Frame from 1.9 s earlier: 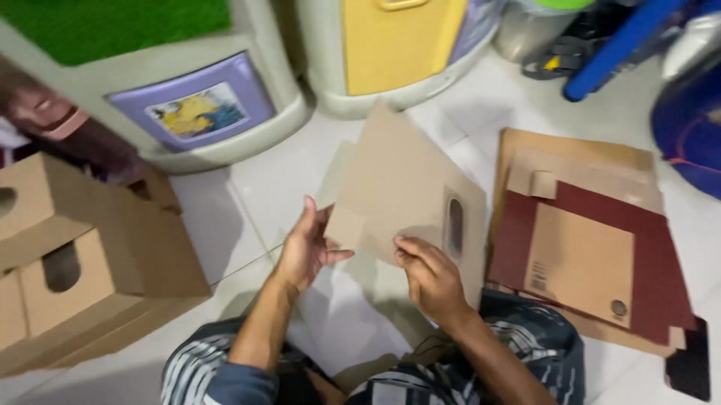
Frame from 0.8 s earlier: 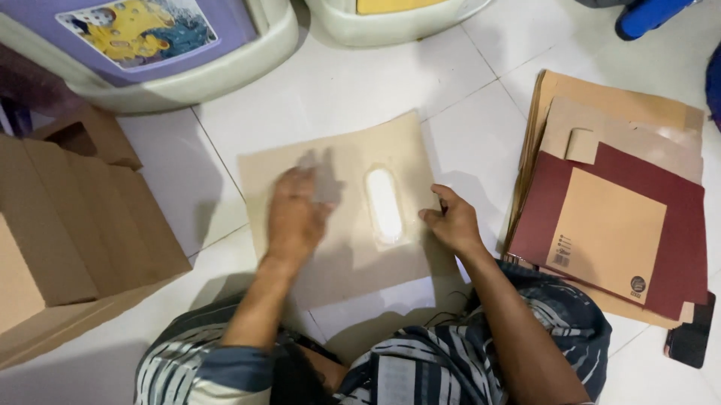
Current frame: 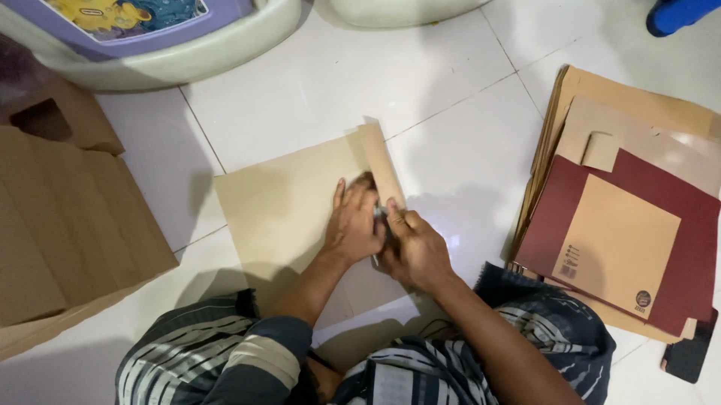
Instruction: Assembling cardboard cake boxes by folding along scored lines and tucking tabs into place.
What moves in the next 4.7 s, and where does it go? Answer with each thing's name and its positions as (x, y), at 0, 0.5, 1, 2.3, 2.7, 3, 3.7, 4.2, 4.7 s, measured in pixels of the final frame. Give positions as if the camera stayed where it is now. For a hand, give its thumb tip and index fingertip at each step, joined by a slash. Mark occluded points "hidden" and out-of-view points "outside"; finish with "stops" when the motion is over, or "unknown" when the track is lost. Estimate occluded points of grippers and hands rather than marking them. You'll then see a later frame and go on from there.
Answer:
tan cardboard box blank with oval window: (315, 223) (318, 228) (319, 227) (322, 226) (323, 225) (324, 226) (320, 224) (332, 225) (367, 203)
left hand: (381, 221)/(378, 199) (397, 215)/(395, 181) (403, 226)/(385, 177) (400, 232)/(375, 169) (401, 231)/(375, 168) (401, 231)/(376, 169) (402, 230)/(386, 175) (382, 208)/(382, 167) (392, 238)/(384, 190)
right hand: (387, 248)/(390, 199) (410, 240)/(402, 234) (424, 256)/(431, 253) (402, 188)/(397, 183) (387, 155)/(382, 151) (386, 156)/(384, 153) (417, 240)/(414, 243) (413, 261)/(429, 219) (473, 216)/(471, 219)

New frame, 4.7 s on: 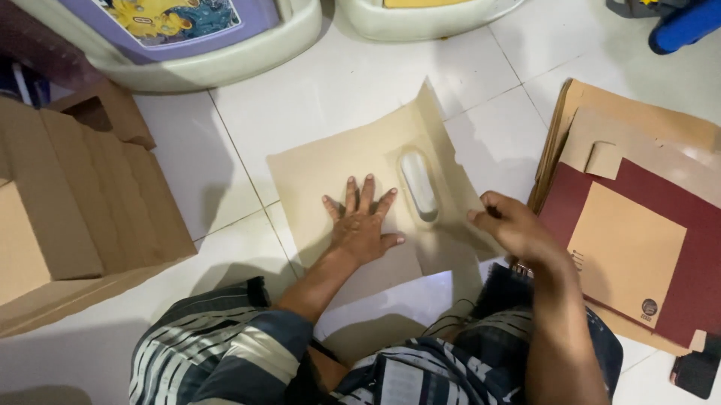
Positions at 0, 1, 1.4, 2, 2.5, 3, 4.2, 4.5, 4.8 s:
tan cardboard box blank with oval window: (377, 202) (351, 206) (355, 206) (347, 209) stops
left hand: (401, 237)/(394, 191) (339, 193)/(337, 183) (340, 147)/(327, 132) (398, 219)/(389, 171) (397, 217)/(384, 166) (365, 215)/(342, 168) (357, 227)/(336, 168) stops
right hand: (479, 216)/(477, 220) (357, 258)/(370, 199) (349, 269)/(354, 213) (408, 233)/(413, 226) (412, 236)/(417, 237) (408, 232)/(416, 231) (400, 190)/(398, 184) (389, 160)/(389, 156) (383, 142)/(384, 142)

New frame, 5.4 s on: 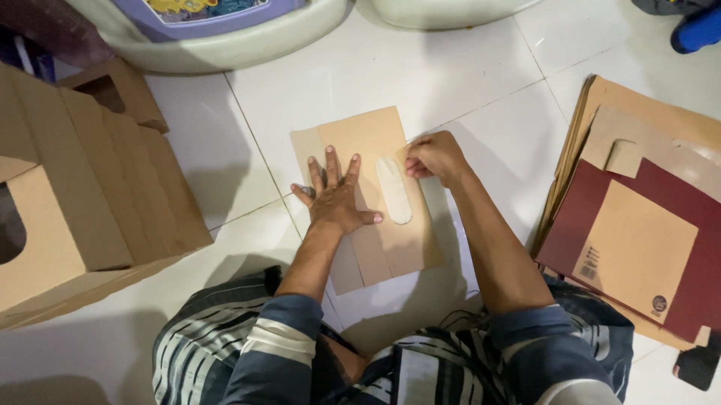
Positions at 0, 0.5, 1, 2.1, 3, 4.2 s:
tan cardboard box blank with oval window: (367, 199) (366, 199) (363, 199) (377, 201) (387, 170) (419, 186)
left hand: (375, 216)/(354, 156) (376, 216)/(355, 156) (369, 185)/(350, 149) (331, 151)/(310, 138) (355, 169)/(343, 151) (343, 190)/(336, 174)
right hand: (410, 153)/(410, 150) (429, 210)/(425, 206) (418, 246)/(427, 221) (383, 290)/(393, 210) (476, 222)/(494, 150) (424, 212)/(417, 181)

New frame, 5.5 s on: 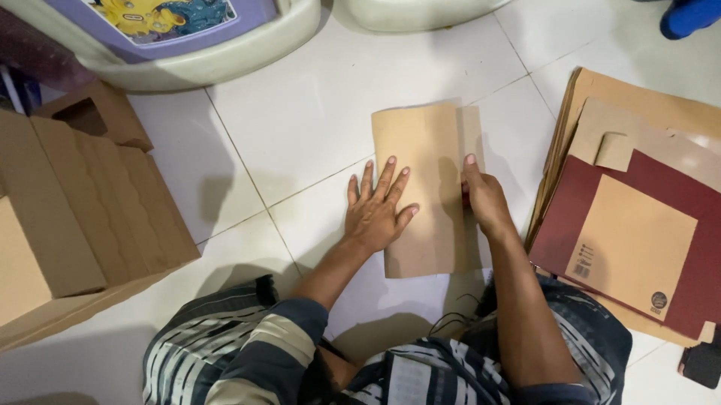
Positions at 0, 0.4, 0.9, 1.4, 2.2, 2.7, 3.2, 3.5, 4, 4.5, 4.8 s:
tan cardboard box blank with oval window: (430, 189) (432, 192) (432, 192) (438, 193) (439, 192) (435, 190) (437, 191) (431, 183) (436, 128) (395, 175) (371, 203)
left hand: (415, 209)/(406, 171) (392, 205)/(393, 169) (400, 218)/(387, 165) (402, 220)/(395, 176) (403, 201)/(392, 168) (413, 235)/(389, 165) (414, 190)/(389, 168) (400, 181)/(403, 186) (427, 174)/(441, 150) (377, 130)/(351, 84) (350, 128)/(336, 93)
right hand: (467, 155)/(456, 188) (449, 194)/(457, 196) (450, 195)/(457, 197) (459, 195)/(468, 171) (462, 195)/(468, 170) (460, 192)/(467, 166) (461, 193)/(465, 167) (456, 191)/(463, 164) (416, 205)/(437, 151) (439, 194)/(443, 203) (420, 194)/(427, 196)

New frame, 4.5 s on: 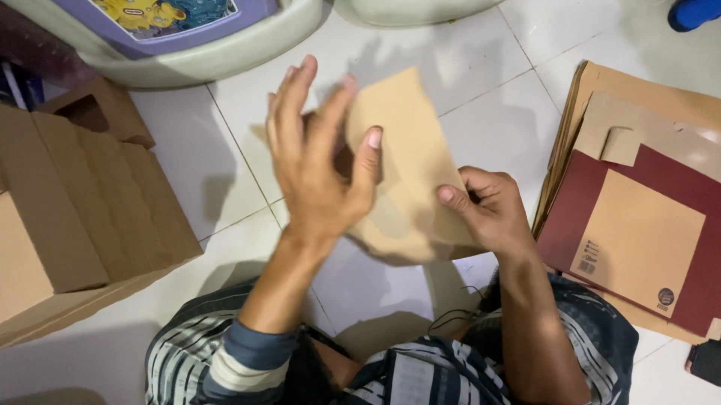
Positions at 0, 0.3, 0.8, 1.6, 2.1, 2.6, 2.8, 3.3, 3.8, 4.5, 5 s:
tan cardboard box blank with oval window: (394, 174) (370, 203) (363, 215) stops
left hand: (375, 129)/(347, 82) (348, 127)/(332, 91) (396, 213)/(400, 177) (409, 224)/(404, 175) (409, 226)/(400, 170) (411, 225)/(388, 165) (411, 225)/(387, 165) (412, 231)/(387, 164) (411, 232)/(386, 163) (412, 218)/(386, 164) (417, 216)/(385, 167)
right hand: (439, 194)/(443, 203) (420, 194)/(427, 195) (405, 199)/(414, 193) (431, 241)/(429, 240) (424, 205)/(418, 200) (401, 154)/(398, 143) (403, 151)/(399, 141) (418, 194)/(415, 185) (435, 252)/(433, 248) (429, 253)/(436, 249) (416, 246)/(420, 232)

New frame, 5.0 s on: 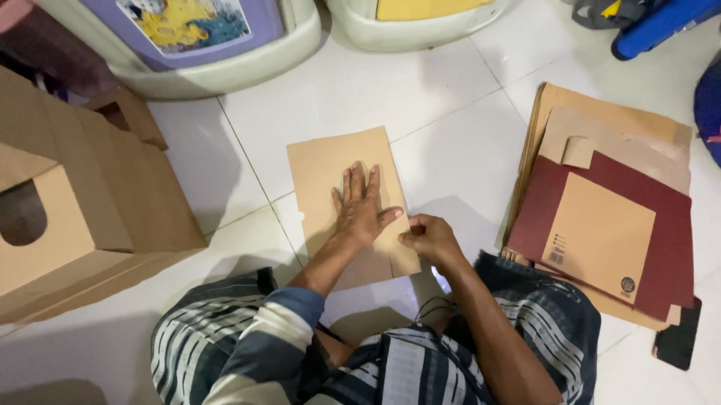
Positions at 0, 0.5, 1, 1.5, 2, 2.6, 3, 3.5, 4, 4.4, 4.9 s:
tan cardboard box blank with oval window: (353, 207) (388, 164) (434, 173) (430, 196) (453, 192) (429, 191) (433, 190) stops
left hand: (402, 210)/(374, 168) (367, 176)/(377, 182) (377, 185)/(389, 184) (426, 220)/(383, 159) (402, 194)/(403, 188) (363, 169)/(354, 158) (364, 189)/(371, 167) (365, 187)/(370, 167) (366, 176)/(367, 154) (373, 236)/(363, 174) (386, 280)/(366, 239)
right hand: (402, 240)/(406, 230) (402, 216)/(412, 198) (478, 194)/(471, 173) (426, 218)/(416, 197) (409, 224)/(409, 191) (387, 223)/(379, 202) (388, 230)/(377, 210) (376, 237)/(373, 208) (379, 242)/(375, 207) (380, 241)/(375, 205) (394, 222)/(385, 196)

